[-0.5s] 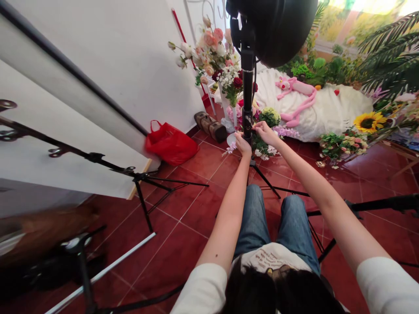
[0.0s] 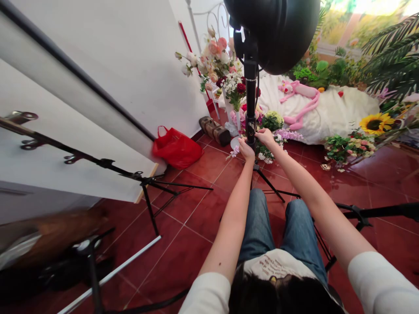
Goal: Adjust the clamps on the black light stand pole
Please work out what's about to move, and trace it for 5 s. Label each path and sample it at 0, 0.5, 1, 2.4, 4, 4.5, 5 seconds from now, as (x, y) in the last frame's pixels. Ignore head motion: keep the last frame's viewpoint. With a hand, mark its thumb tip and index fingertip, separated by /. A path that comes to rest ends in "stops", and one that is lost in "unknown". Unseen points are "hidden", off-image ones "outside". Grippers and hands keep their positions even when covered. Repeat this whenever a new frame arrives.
black light stand with dome lamp: (251, 124) (251, 124) (251, 123) (263, 149) stops
black light stand with boxy LED light: (393, 211) (393, 211) (393, 211) (393, 211) outside outside outside
left hand: (237, 138)/(250, 141) (237, 137)/(251, 140) (238, 138)/(250, 141) outside/(416, 189) outside outside outside

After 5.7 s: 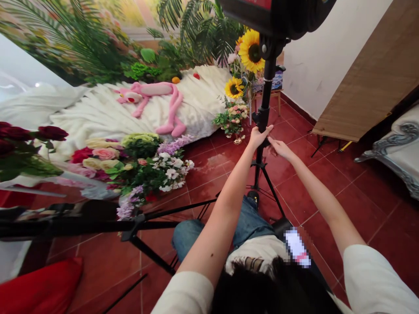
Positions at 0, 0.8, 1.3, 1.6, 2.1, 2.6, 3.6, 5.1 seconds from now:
black light stand with dome lamp: (75, 220) (75, 220) (75, 220) (75, 220) (75, 220) (75, 220) outside outside
black light stand with boxy LED light: (263, 118) (264, 119) (265, 118) (264, 118) (240, 163) stops
left hand: (275, 126)/(268, 132) (275, 126)/(268, 131) (275, 127)/(268, 132) (274, 126)/(268, 132) (224, 167)/(227, 168) (51, 228)/(56, 237) (53, 221)/(51, 222) (30, 235)/(23, 229)
right hand: (265, 137)/(267, 149) (265, 147)/(269, 146) unknown

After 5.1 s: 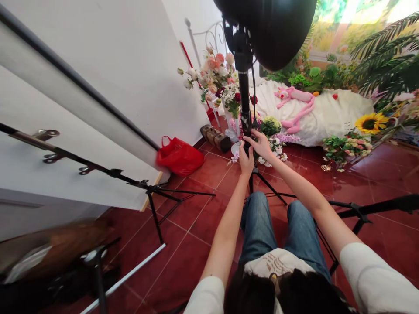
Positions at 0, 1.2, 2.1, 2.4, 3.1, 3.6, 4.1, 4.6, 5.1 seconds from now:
black light stand with dome lamp: (246, 122) (246, 113) (247, 114) (246, 114) (246, 114) (246, 115) (271, 147) stops
black light stand with boxy LED light: (390, 205) (390, 205) (390, 205) (390, 205) (390, 205) (390, 205) (390, 205) outside outside
left hand: (250, 147)/(245, 141) (250, 144)/(248, 141) (250, 145)/(248, 141) (250, 145)/(249, 141) (251, 145)/(248, 141) (253, 144)/(249, 141) (310, 168)/(307, 166) outside outside
right hand: (243, 135)/(243, 131) (255, 140)/(255, 136) (250, 137)/(253, 134) (251, 137)/(250, 136) (250, 135)/(256, 136) (268, 182)/(267, 183) (343, 217)/(338, 215) (399, 243)/(392, 240) outside

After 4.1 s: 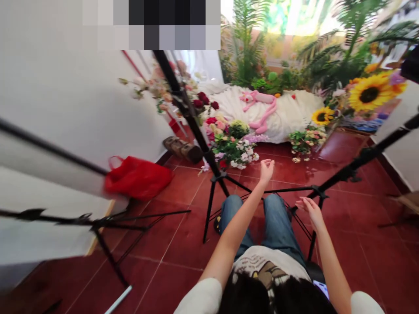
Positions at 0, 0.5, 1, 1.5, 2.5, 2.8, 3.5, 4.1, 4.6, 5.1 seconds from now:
black light stand with boxy LED light: (367, 155) (362, 154) (365, 155) (366, 156) (389, 139) (393, 137) (389, 141) stops
left hand: (272, 161)/(269, 161) (363, 168)/(356, 162) (362, 169)/(355, 165) (362, 170)/(353, 163) (360, 166)/(356, 164) (358, 165)/(356, 163) (358, 165)/(355, 164) (357, 166)/(354, 164) (358, 167)/(355, 164) (354, 166)/(353, 163)
right hand: (303, 200)/(301, 199) (344, 209)/(340, 208) (363, 178)/(356, 180) (355, 180)/(360, 187) (379, 140)/(375, 137) (384, 139)/(381, 135) (361, 173)/(353, 183) (361, 177)/(355, 185) (353, 173)/(352, 182) (364, 171)/(351, 184)

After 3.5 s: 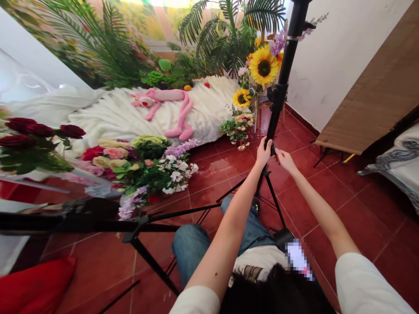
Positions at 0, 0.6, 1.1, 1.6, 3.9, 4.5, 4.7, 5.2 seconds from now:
black light stand with dome lamp: (52, 222) (52, 222) (52, 222) (52, 222) outside outside outside outside
black light stand with boxy LED light: (276, 112) (276, 112) (275, 114) (276, 114) (251, 166) stops
left hand: (271, 139)/(271, 138) (271, 140)/(271, 138) (272, 140)/(271, 138) (270, 141)/(269, 138) (56, 215)/(56, 216) (58, 215)/(58, 216) (59, 214)/(56, 216) (64, 211)/(57, 217)
right hand: (275, 146)/(275, 157) (276, 149)/(277, 157) (271, 148)/(275, 154) (276, 143)/(274, 158) (55, 205)/(67, 210) (30, 189)/(32, 187) outside outside

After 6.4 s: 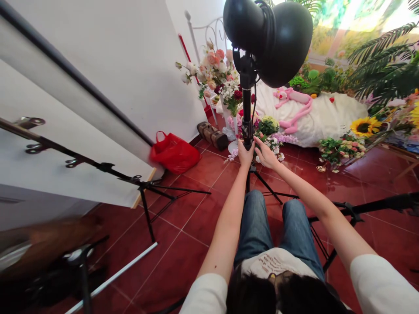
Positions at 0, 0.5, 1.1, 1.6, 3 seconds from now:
black light stand with dome lamp: (247, 126) (245, 127) (245, 134) (240, 140) (240, 140)
black light stand with boxy LED light: (383, 203) (383, 203) (383, 203) (383, 203) outside
left hand: (254, 142)/(247, 143) (253, 143)/(246, 143) (252, 158)/(244, 156) (350, 192)/(347, 191) outside/(414, 195)
right hand: (255, 149)/(252, 137) (251, 143)/(247, 136) (323, 199)/(322, 193) (375, 233)/(375, 228) (415, 209)/outside

